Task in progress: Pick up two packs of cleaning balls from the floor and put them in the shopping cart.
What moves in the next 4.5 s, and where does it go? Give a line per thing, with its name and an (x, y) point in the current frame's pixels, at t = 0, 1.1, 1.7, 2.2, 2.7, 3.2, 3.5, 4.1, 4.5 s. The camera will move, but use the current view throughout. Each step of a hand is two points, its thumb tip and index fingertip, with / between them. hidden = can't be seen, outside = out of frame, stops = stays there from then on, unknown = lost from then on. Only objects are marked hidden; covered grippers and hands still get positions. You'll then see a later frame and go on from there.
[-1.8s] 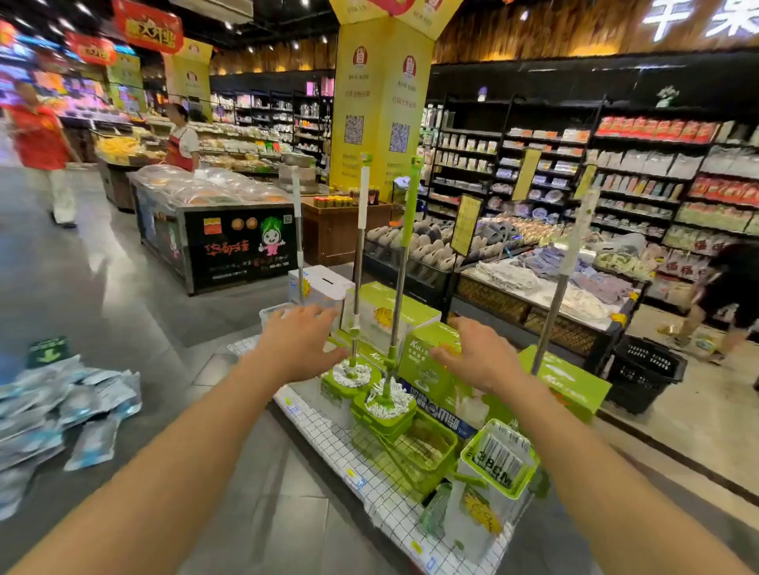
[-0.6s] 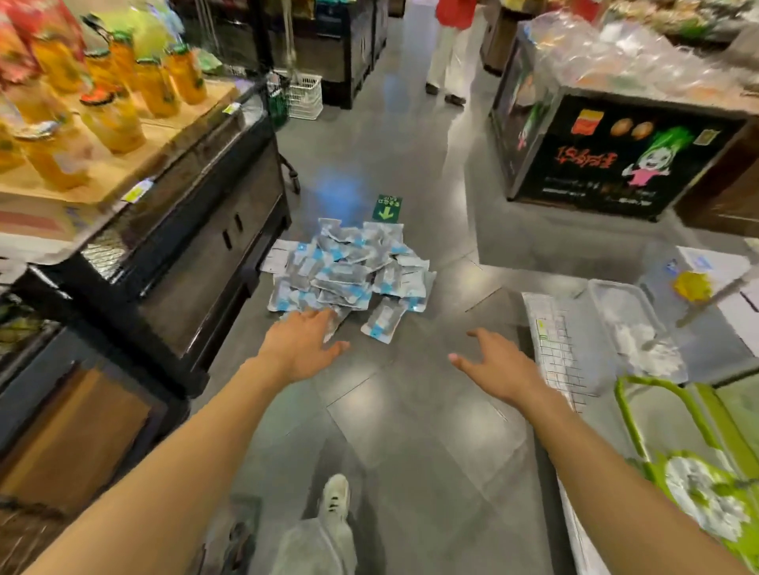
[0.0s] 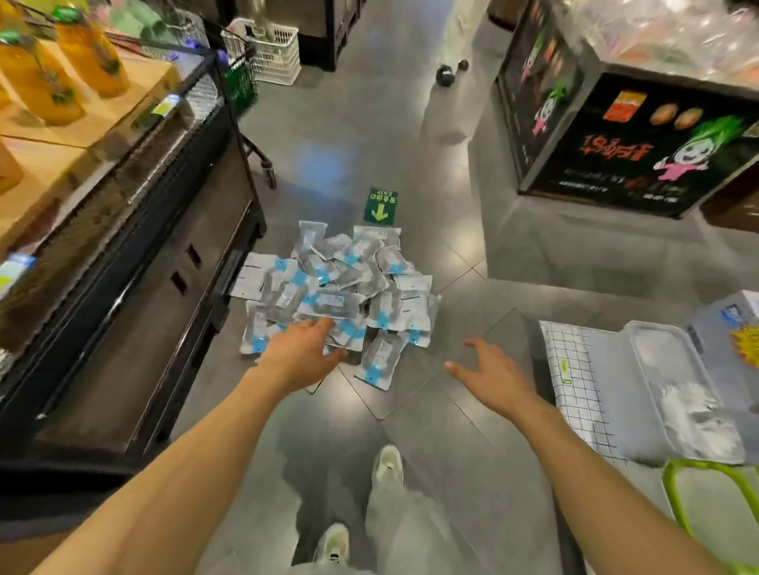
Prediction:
pack of steel cleaning balls: (332, 302) (332, 302) (330, 304) (349, 293) (338, 224) (341, 22) outside (101, 276) hidden
pack of steel cleaning balls: hidden (331, 323) (326, 320) (319, 314) (290, 246) (220, 30) (237, 13) outside hidden
left hand: (347, 349)/(333, 322) (317, 319)/(309, 321) (333, 317)/(327, 322) (323, 319)/(315, 316) (296, 252)/(289, 255) (232, 83)/(211, 71) (231, 84)/(191, 77) outside unknown
right hand: (446, 362)/(463, 341) (341, 301)/(347, 292) (332, 308)/(348, 303) (351, 304)/(353, 300) (342, 237)/(342, 232) (343, 60)/(343, 61) (380, 17)/(342, 39) (148, 298)/(81, 287) unknown

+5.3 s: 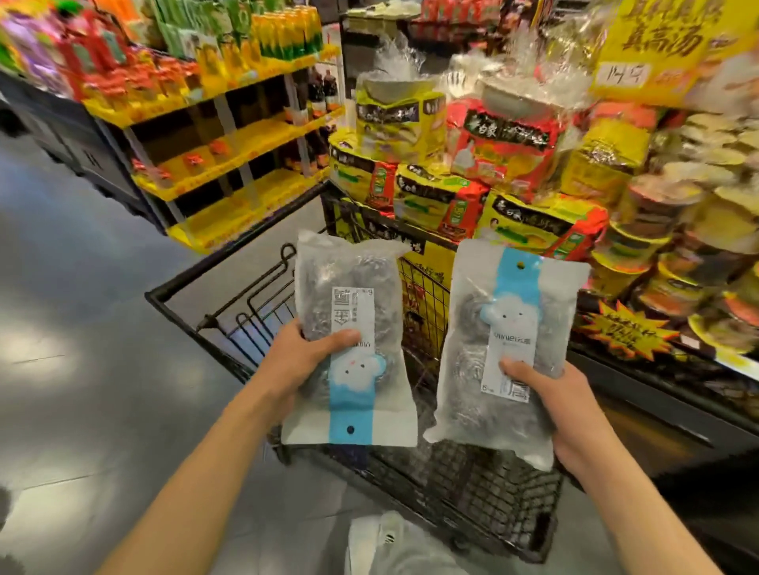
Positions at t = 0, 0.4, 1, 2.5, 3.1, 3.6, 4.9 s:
pack of steel cleaning balls: (508, 350) (481, 328) (474, 407) (470, 412) stops
pack of steel cleaning balls: (352, 340) (379, 304) (383, 362) (411, 372) hidden hidden hidden
left hand: (359, 337)/(349, 323) (388, 296)/(383, 291) (384, 364)/(396, 351) (631, 436)/(671, 410) unknown
right hand: (502, 363)/(503, 342) (470, 328)/(478, 317) (473, 408)/(485, 397) (705, 564)/outside unknown

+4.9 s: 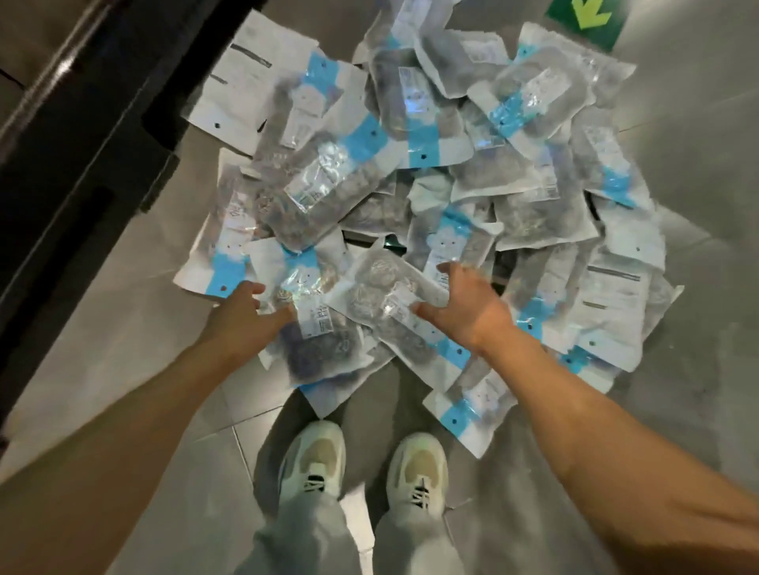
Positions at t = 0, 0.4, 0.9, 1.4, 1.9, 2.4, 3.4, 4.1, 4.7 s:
pack of steel cleaning balls: (311, 308) (313, 311) (296, 333) hidden hidden hidden hidden hidden hidden
pack of steel cleaning balls: (403, 314) (399, 320) (439, 317) hidden hidden hidden hidden hidden hidden
left hand: (298, 308)/(266, 288) (328, 306)/(286, 305) (311, 341)/(283, 312) unknown
right hand: (407, 304)/(441, 271) (387, 313)/(421, 273) (418, 294)/(444, 267) unknown

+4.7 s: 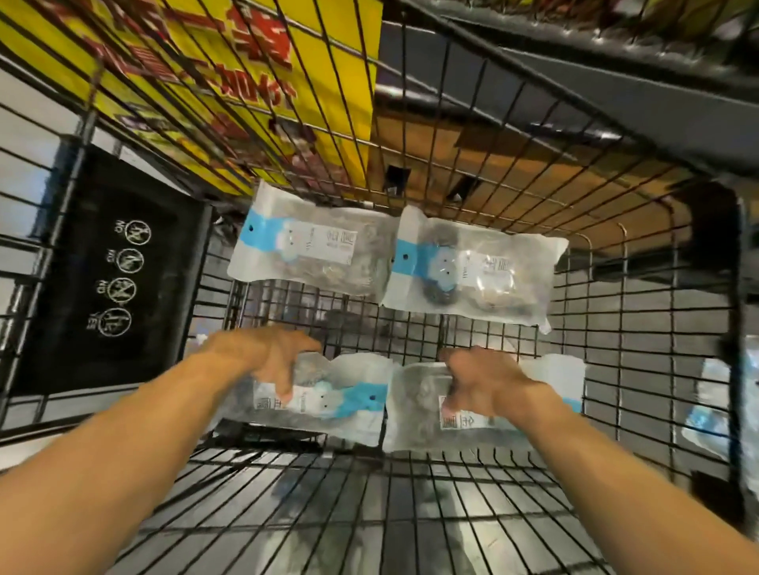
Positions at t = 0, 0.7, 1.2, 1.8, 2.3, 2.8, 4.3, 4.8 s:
left hand: (282, 396)/(317, 344) (402, 294)/(420, 188) unknown
right hand: (446, 409)/(451, 380) (677, 332)/(712, 245) unknown

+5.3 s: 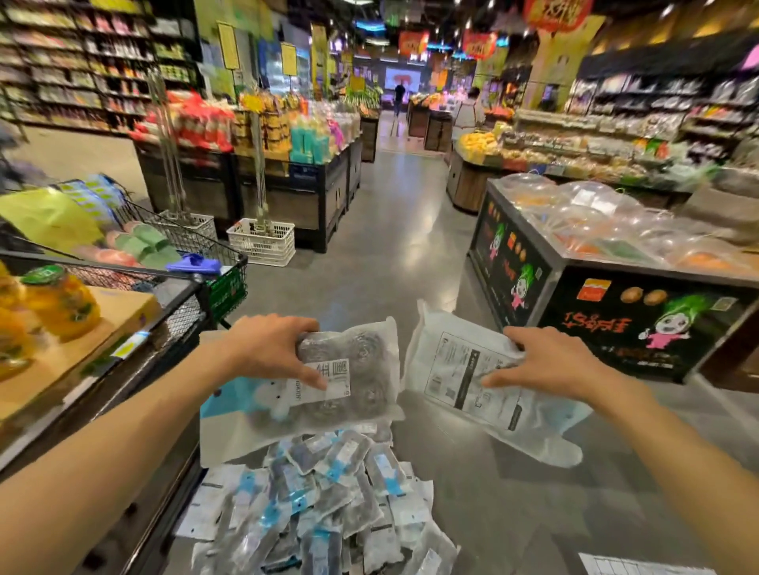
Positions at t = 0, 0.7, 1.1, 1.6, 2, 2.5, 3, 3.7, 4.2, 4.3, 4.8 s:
pack of steel cleaning balls: (486, 382) outside hidden hidden hidden hidden hidden hidden hidden hidden hidden
left hand: (333, 388)/(314, 343) outside unknown
right hand: (474, 381)/(496, 362) outside unknown

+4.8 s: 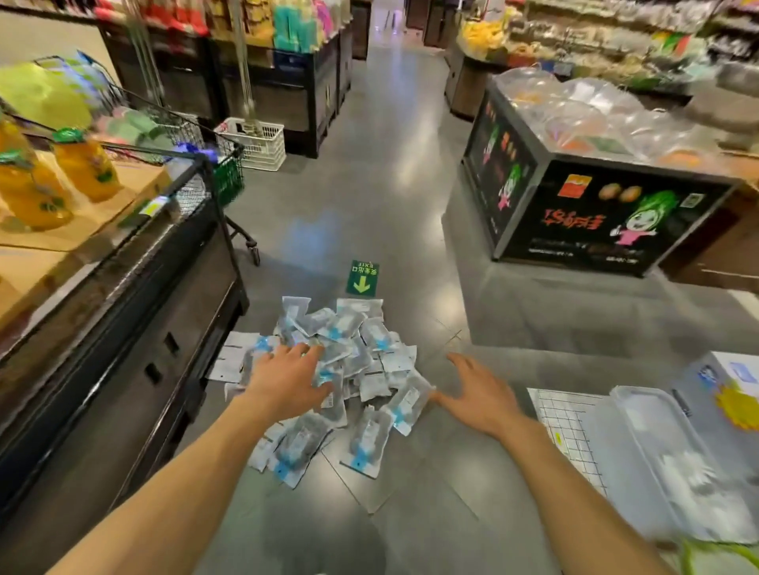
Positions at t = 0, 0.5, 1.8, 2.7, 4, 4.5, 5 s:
pack of steel cleaning balls: (299, 447) (299, 447) (312, 439) (332, 234) outside hidden hidden
pack of steel cleaning balls: (369, 440) (369, 440) (363, 435) (402, 252) (216, 493) hidden hidden
left hand: (335, 384)/(321, 345) (365, 335)/(357, 317) (320, 433)/(311, 426) (338, 231)/(329, 220) outside unknown
right hand: (427, 389)/(446, 351) (419, 344)/(432, 327) (363, 425)/(372, 427) (402, 249)/(407, 242) (199, 457)/(169, 413) unknown

